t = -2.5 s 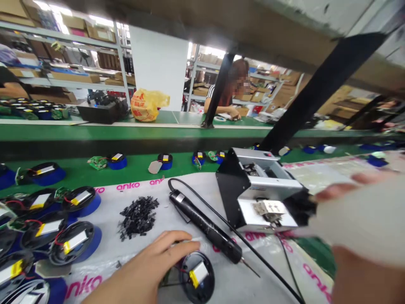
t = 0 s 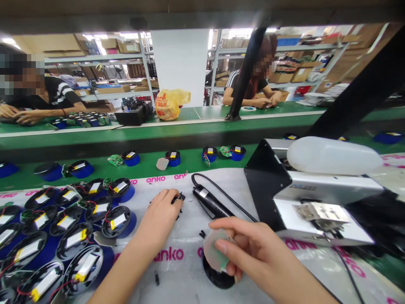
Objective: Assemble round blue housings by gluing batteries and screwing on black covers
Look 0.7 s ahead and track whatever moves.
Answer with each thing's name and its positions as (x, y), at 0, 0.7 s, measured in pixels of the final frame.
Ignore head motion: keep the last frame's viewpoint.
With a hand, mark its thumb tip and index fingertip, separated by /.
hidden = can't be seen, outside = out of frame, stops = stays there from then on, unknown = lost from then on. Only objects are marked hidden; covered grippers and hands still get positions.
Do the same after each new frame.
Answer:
left hand: (172, 205)/(184, 207) (198, 226)/(197, 220)
right hand: (212, 238)/(204, 233) (213, 249)/(203, 229)

